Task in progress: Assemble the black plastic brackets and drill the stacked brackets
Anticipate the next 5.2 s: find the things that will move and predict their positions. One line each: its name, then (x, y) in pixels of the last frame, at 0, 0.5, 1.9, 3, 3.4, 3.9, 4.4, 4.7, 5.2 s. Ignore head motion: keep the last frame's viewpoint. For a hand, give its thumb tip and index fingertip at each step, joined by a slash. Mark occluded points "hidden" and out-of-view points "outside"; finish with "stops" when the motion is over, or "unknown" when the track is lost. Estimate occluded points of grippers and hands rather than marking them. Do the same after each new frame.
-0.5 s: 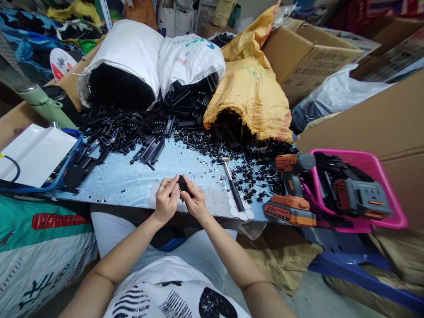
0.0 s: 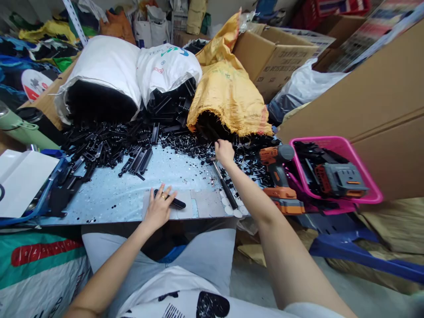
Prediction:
black plastic bracket body: (170, 201) (167, 203) (157, 210) (171, 202) (171, 202) (171, 202) (173, 203) (170, 202) (164, 204)
long black plastic bracket plate: hidden (214, 131) (183, 210) (197, 210) stops
left hand: (167, 204)/(176, 193) (165, 204)/(171, 196) (176, 216)/(173, 204) (171, 159)/(171, 159) (152, 197)/(152, 197) (157, 202)/(155, 201) (158, 206)/(162, 200) (156, 207)/(160, 201) (167, 212)/(168, 215)
right hand: (213, 144)/(215, 143) (210, 147)/(208, 143) (186, 213)/(189, 208) (221, 152)/(228, 153) (196, 151)/(197, 151) (191, 179)/(189, 177) (188, 198)/(185, 198) (184, 203)/(182, 202) (160, 214)/(153, 199)

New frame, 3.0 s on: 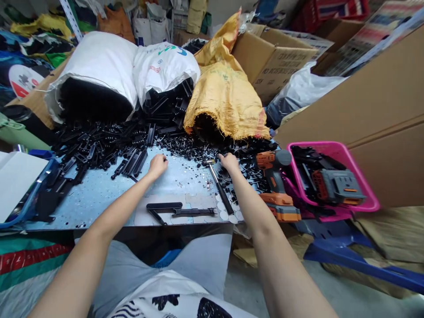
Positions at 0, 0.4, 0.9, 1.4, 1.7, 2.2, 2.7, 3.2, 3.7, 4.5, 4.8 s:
black plastic bracket body: (164, 207) (164, 207) (164, 207) (166, 207) (163, 206) (157, 208) (154, 210) (174, 215) (200, 284) (158, 171) (158, 171)
long black plastic bracket plate: (195, 212) (195, 212) (195, 212) (195, 212) (195, 212) (195, 212) (195, 212) (182, 225) hidden hidden hidden
black plastic bracket body: hidden hidden hidden hidden hidden hidden hidden hidden hidden (173, 128) (159, 195)
left hand: (166, 161)/(166, 161) (143, 202)/(143, 201) (148, 207)/(147, 206) (149, 211)/(154, 205) (147, 212)/(151, 206) (159, 217)/(161, 220) (155, 219)/(152, 223) (171, 220)/(165, 213) (168, 294)/(192, 251) (108, 157)/(101, 155) (107, 165)/(104, 162)
right hand: (217, 155)/(224, 156) (192, 153)/(193, 153) (185, 183)/(183, 180) (181, 203)/(178, 203) (177, 208)/(175, 206) (151, 220)/(144, 204) (148, 215)/(145, 203) (186, 225)/(196, 221) unknown

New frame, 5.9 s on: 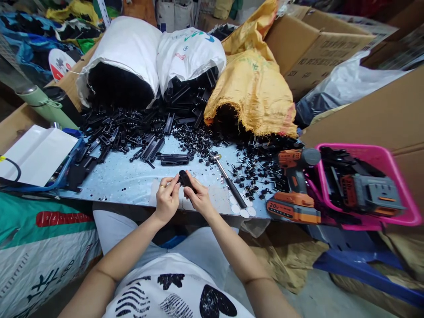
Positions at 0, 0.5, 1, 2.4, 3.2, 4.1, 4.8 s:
black plastic bracket body: (185, 181) (182, 177) (176, 176) (175, 193) stops
long black plastic bracket plate: hidden hidden hidden hidden hidden (227, 143) (197, 205)
left hand: (176, 185)/(179, 174) (173, 180)/(178, 169) (168, 173)/(173, 165) (176, 194)/(182, 188) (181, 196)/(183, 187) (189, 189)/(187, 177) (192, 206)/(189, 190)
right hand: (187, 188)/(186, 171) (179, 190)/(183, 169) (174, 186)/(180, 166) (235, 134)/(234, 134) (419, 145)/outside (218, 145)/(215, 147) (197, 208)/(200, 204)

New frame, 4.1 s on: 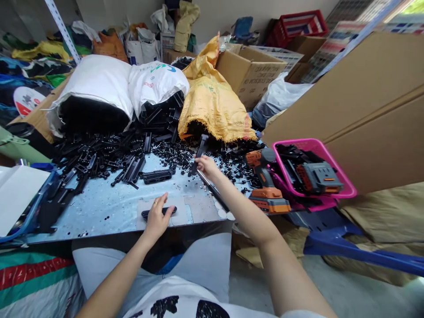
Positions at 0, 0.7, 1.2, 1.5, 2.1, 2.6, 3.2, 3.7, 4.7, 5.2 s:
black plastic bracket body: (159, 212) (158, 212) (158, 213) (156, 213) (164, 209) (164, 209) (165, 209) (170, 210) (160, 181) (156, 169)
long black plastic bracket plate: (199, 155) (183, 219) (183, 218) (180, 214) (191, 212) (189, 212) (189, 212) (184, 214) hidden hidden
left hand: (172, 204)/(169, 192) (179, 221)/(174, 205) (179, 226)/(174, 207) (176, 220)/(171, 209) (167, 164)/(171, 162) (148, 194)/(148, 199) (154, 205)/(152, 203) (169, 218)/(170, 206) unknown
right hand: (193, 158)/(191, 159) (184, 222)/(187, 217) (185, 220)/(187, 214) (184, 214)/(185, 210) (192, 200)/(190, 196) (188, 182)/(184, 179) (183, 205)/(179, 209) (185, 216)/(179, 204) (192, 241)/(175, 226) (170, 137)/(171, 140)

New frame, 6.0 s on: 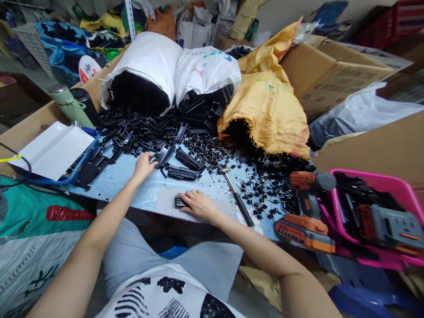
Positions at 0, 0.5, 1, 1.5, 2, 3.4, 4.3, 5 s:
black plastic bracket body: (185, 202) (193, 199) (199, 195) (201, 192) (194, 188) (176, 199) (183, 199) (189, 201)
thin black plastic bracket arm: (153, 159) (181, 188) (188, 193) (189, 191) (189, 188) (161, 194) (169, 200) hidden
left hand: (157, 162)/(154, 158) (183, 190)/(184, 181) (187, 198)/(191, 187) (189, 195)/(191, 185) (186, 190)/(191, 180) (161, 197)/(160, 185) (169, 197)/(165, 191) (183, 202)/(189, 196)
right hand: (180, 206)/(181, 193) (192, 188)/(188, 176) (195, 201)/(192, 183) (195, 199)/(194, 180) (192, 196)/(192, 177) (160, 172)/(159, 169) (170, 152)/(170, 151) (157, 143)/(157, 140)

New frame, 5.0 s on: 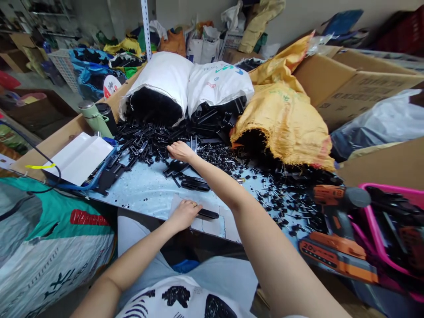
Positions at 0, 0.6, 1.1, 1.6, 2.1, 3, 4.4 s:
black plastic bracket body: (203, 212) (198, 213) (194, 212) (193, 214) (204, 214) (204, 214) (200, 213)
long black plastic bracket plate: (170, 152) (219, 216) (217, 227) (217, 226) (227, 231) (236, 231) (236, 231)
left hand: (197, 213)/(203, 207) (196, 217)/(200, 209) (212, 233)/(210, 213) (213, 228)/(208, 216) (223, 179)/(225, 175) (214, 164)/(214, 160) (189, 204)/(188, 196)
right hand: (170, 153)/(171, 150) (223, 223)/(228, 217) (218, 232)/(222, 227) (220, 228)/(224, 224) (225, 232)/(227, 228) (245, 188)/(241, 186) (205, 215)/(202, 208)

